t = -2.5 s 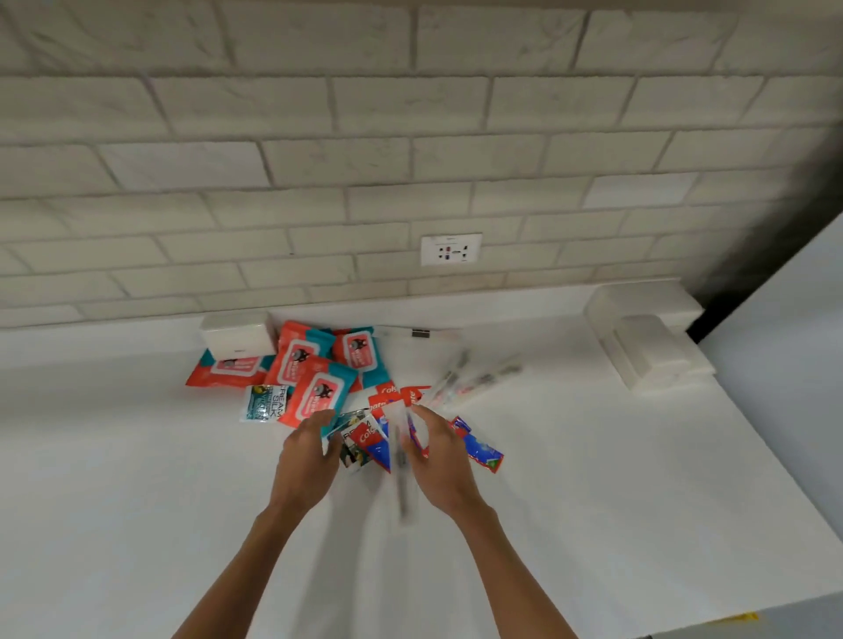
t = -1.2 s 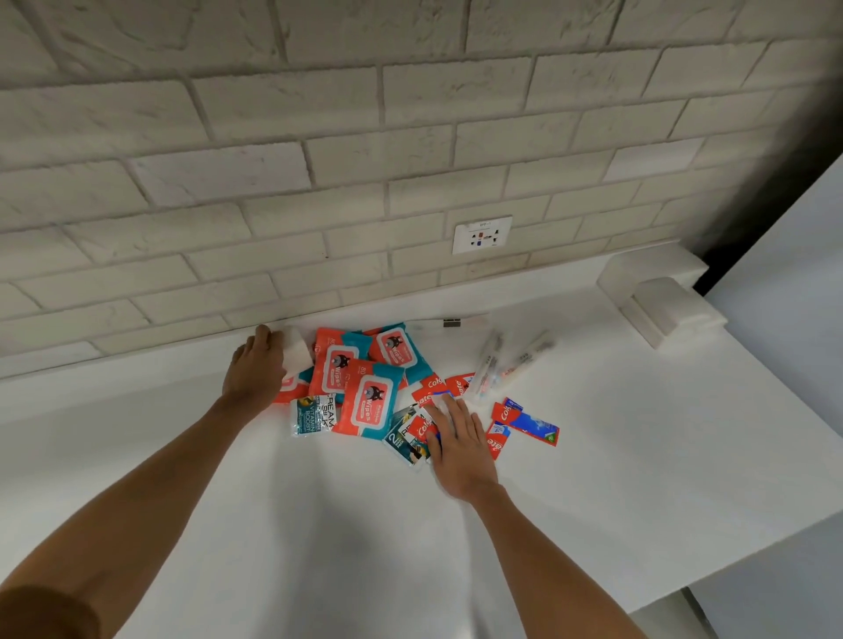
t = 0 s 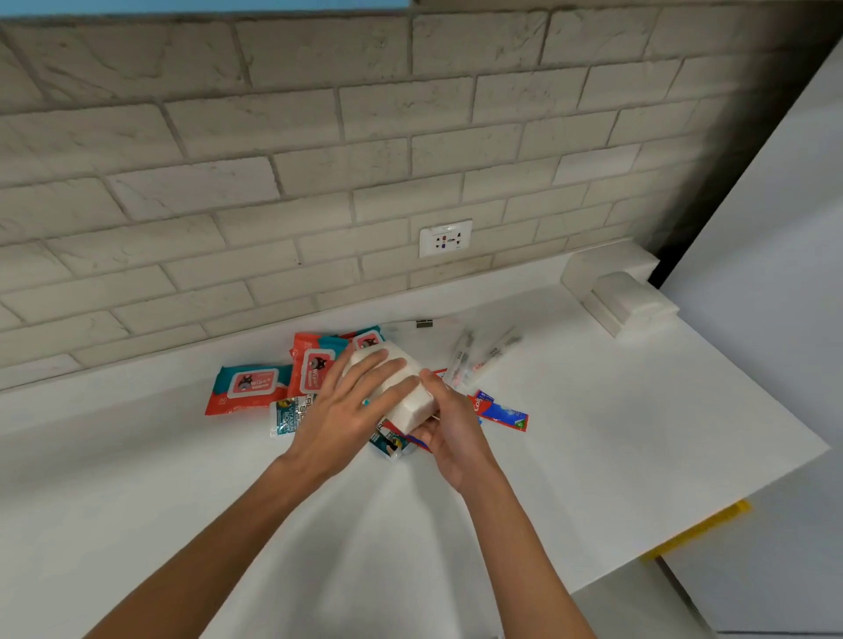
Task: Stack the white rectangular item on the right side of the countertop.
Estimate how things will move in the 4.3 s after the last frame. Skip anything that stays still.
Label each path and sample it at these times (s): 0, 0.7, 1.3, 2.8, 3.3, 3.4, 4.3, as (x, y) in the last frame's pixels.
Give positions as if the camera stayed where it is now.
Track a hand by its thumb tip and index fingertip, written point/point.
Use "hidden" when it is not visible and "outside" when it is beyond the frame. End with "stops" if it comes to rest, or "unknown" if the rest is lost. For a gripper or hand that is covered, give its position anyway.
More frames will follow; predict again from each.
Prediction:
white rectangular tissue pack: (395, 386) (578, 376) (706, 369) (684, 276) (665, 281) (664, 281) (647, 293)
left hand: (380, 405)/(406, 372) (552, 377)/(536, 375) (691, 381)/(646, 370) (658, 288)/(616, 299) (650, 290)/(639, 294) (648, 291)/(638, 294) (647, 268)/(605, 282)
right hand: (423, 374)/(410, 377) (594, 380)/(582, 374) (726, 381)/(714, 369) (690, 286)/(693, 280) (678, 286)/(671, 282) (676, 286)/(668, 281) (669, 263)/(648, 272)

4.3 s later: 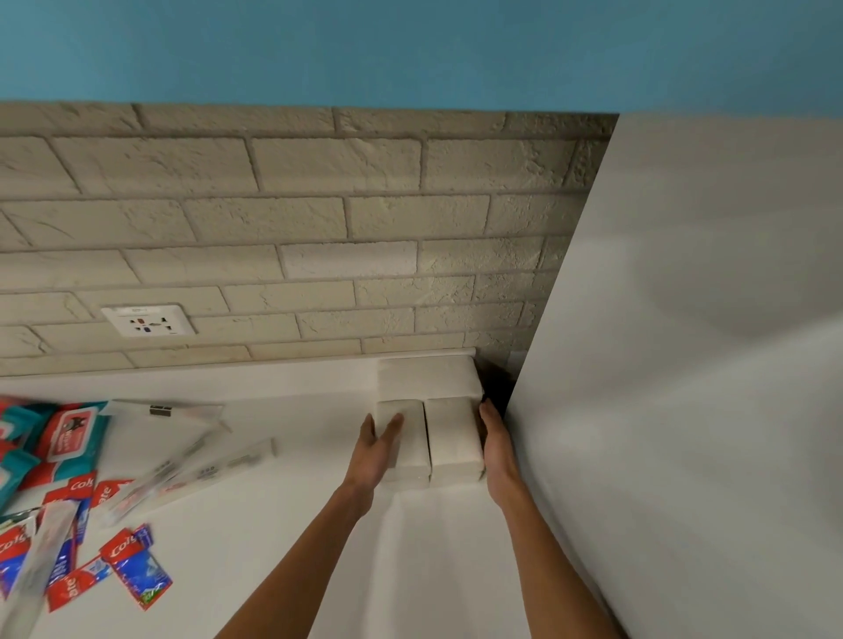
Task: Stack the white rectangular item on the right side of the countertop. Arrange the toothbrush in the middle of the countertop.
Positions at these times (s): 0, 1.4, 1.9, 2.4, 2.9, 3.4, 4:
toothbrush in clear wrapper: (211, 472) (211, 472) (211, 472) (211, 472) (209, 476) (214, 479) (222, 526)
left hand: (400, 412)/(382, 411) (368, 414)/(357, 408) (270, 476)/(277, 463) (159, 497)/(173, 484) (163, 526)/(176, 487) (171, 497)/(177, 494) (196, 580)/(207, 568)
right hand: (478, 404)/(481, 402) (482, 394)/(491, 386) (388, 452)/(392, 425) (282, 568)/(298, 536) (264, 602)/(288, 558) (260, 602)/(285, 557) (204, 591)/(206, 592)

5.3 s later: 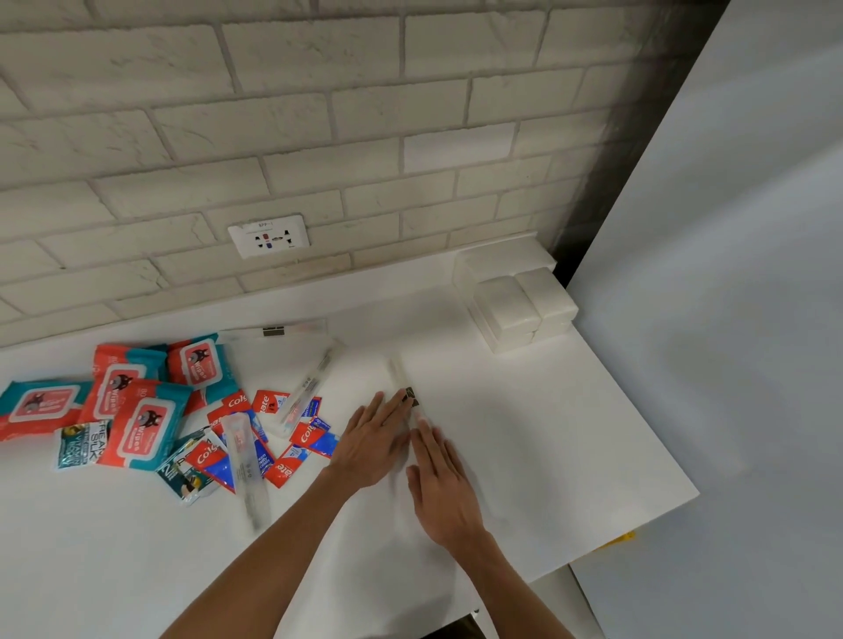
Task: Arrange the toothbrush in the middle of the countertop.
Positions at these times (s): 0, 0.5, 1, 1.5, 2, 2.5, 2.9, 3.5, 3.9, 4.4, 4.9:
toothbrush in clear wrapper: (410, 398) (381, 362) (387, 345) (388, 339) stops
toothbrush in clear wrapper: (308, 386) (308, 386) (308, 386) (308, 386) (310, 376) (312, 367) (316, 378) (333, 381) (338, 386) (331, 382) (345, 382)
left hand: (408, 434)/(405, 398) (376, 397)/(377, 363) (379, 379)/(383, 346) (378, 372)/(386, 339) (372, 359)/(381, 329) (311, 388)/(300, 373) (316, 390)/(311, 390) (342, 381)/(340, 383) (331, 384)/(336, 389) (337, 392)/(347, 385) (345, 395)/(355, 384)
right hand: (412, 468)/(421, 429) (378, 429)/(392, 393) (384, 408)/(394, 372) (384, 399)/(394, 364) (381, 392)/(390, 357) (384, 415)/(404, 381) (386, 441)/(405, 408) (377, 410)/(365, 409) (369, 415)/(366, 417) (359, 421)/(358, 411) (359, 423)/(370, 425)

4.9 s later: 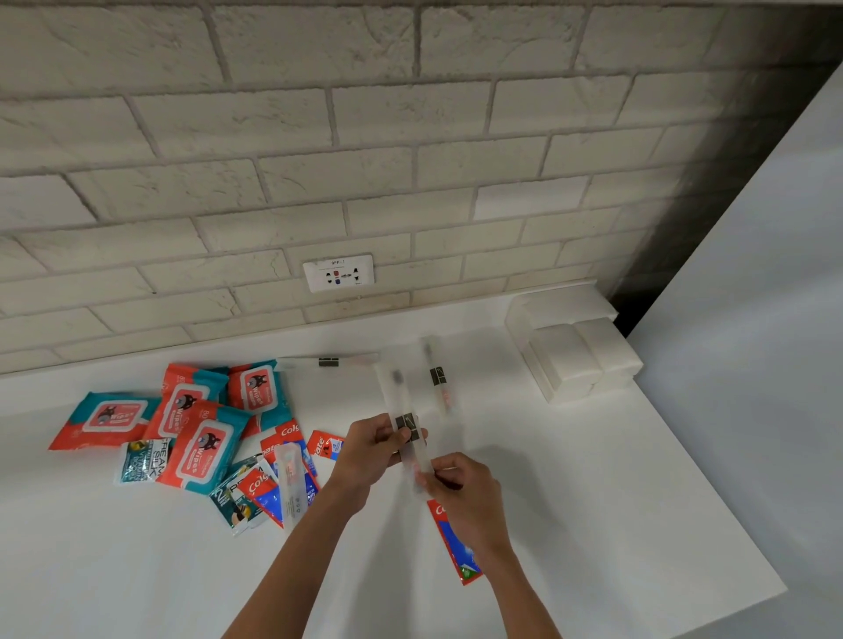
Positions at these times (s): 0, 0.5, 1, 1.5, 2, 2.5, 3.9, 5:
toothbrush in clear wrapper: (407, 427) (429, 393) (422, 376) stops
toothbrush in clear wrapper: (328, 362) (328, 362) (328, 362) (328, 362) (328, 362) (328, 360) (404, 427) (413, 434)
left hand: (403, 438)/(413, 427) (409, 422)/(411, 411) (425, 418)/(420, 384) (433, 420)/(427, 385) (431, 420)/(426, 385) (361, 376)/(363, 351) (407, 433)/(411, 414) (390, 405)/(383, 402)
right hand: (417, 470)/(428, 473) (444, 436)/(445, 451) (430, 400)/(434, 415) (450, 411)/(453, 390) (455, 411)/(452, 389) (461, 418)/(465, 398) (437, 417)/(439, 423) (448, 450)/(454, 454)

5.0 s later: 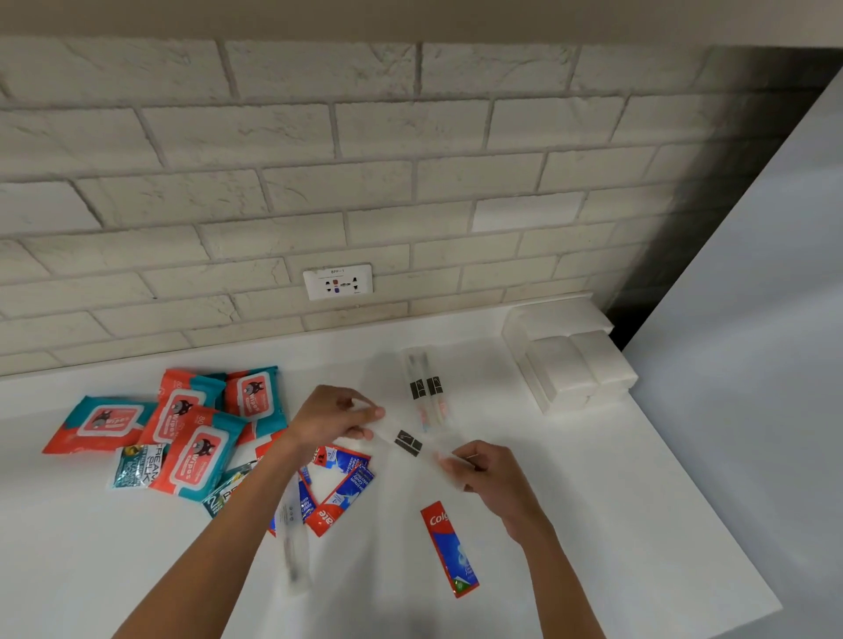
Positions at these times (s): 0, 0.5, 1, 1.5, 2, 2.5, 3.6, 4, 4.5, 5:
toothbrush in clear wrapper: (408, 443) (403, 429) (415, 392) (405, 387) stops
toothbrush in clear wrapper: (292, 527) (292, 527) (292, 527) (292, 527) (292, 527) (292, 527) (292, 527) (271, 515) (276, 510) (321, 500)
left hand: (386, 413)/(379, 411) (392, 371)/(391, 370) (401, 383)/(381, 365) (411, 427)/(403, 385) (415, 428)/(405, 386) (413, 430)/(406, 387) (328, 436)/(327, 418) (297, 522)/(270, 528) (295, 514)/(292, 508) (319, 493)/(327, 476)
right hand: (443, 460)/(448, 464) (417, 468)/(422, 468) (417, 428)/(420, 440) (416, 420)/(418, 429) (429, 421)/(430, 393) (438, 429)/(434, 391) (391, 450)/(395, 423) (349, 519)/(354, 489) (362, 490)/(358, 501) (375, 488)/(373, 490)

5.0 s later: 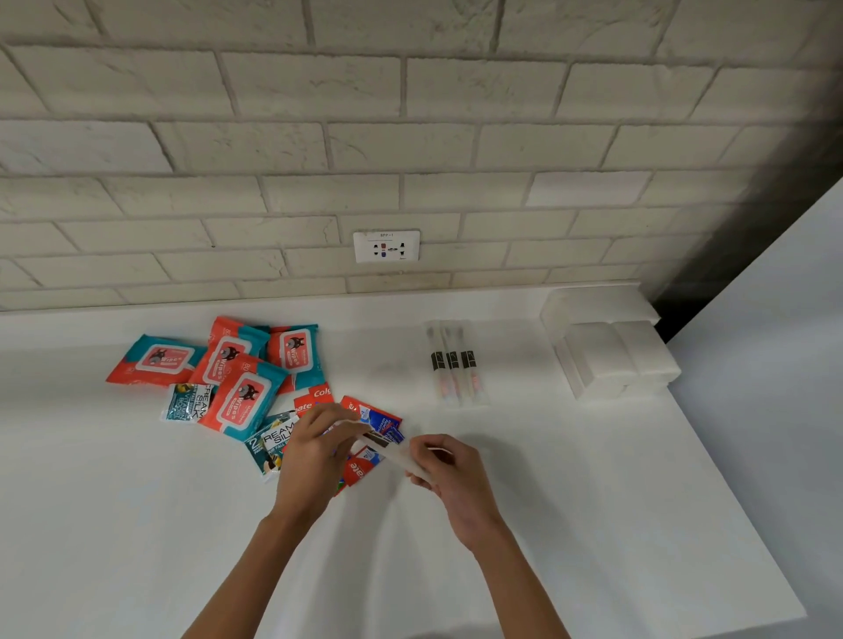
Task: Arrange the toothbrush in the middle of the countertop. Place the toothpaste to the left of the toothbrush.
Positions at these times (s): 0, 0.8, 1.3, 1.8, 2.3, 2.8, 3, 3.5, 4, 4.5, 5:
toothbrush in clear wrapper: (378, 441) (399, 416) (424, 364) stops
left hand: (355, 445)/(365, 430) (390, 382)/(395, 396) (411, 393)/(404, 379) (424, 401)/(419, 359) (432, 397)/(424, 359) (431, 400)/(423, 361) (431, 399)/(423, 360) (432, 395)/(421, 358) (381, 416)/(379, 400) (357, 448)/(353, 426) (353, 461)/(355, 423)
right hand: (411, 446)/(408, 448) (410, 447)/(414, 448) (425, 394)/(434, 406) (447, 393)/(446, 395) (451, 383)/(455, 361) (458, 390)/(465, 364) (461, 391)/(466, 363) (459, 393)/(464, 365) (423, 413)/(427, 392) (375, 462)/(384, 429) (372, 481)/(388, 449)

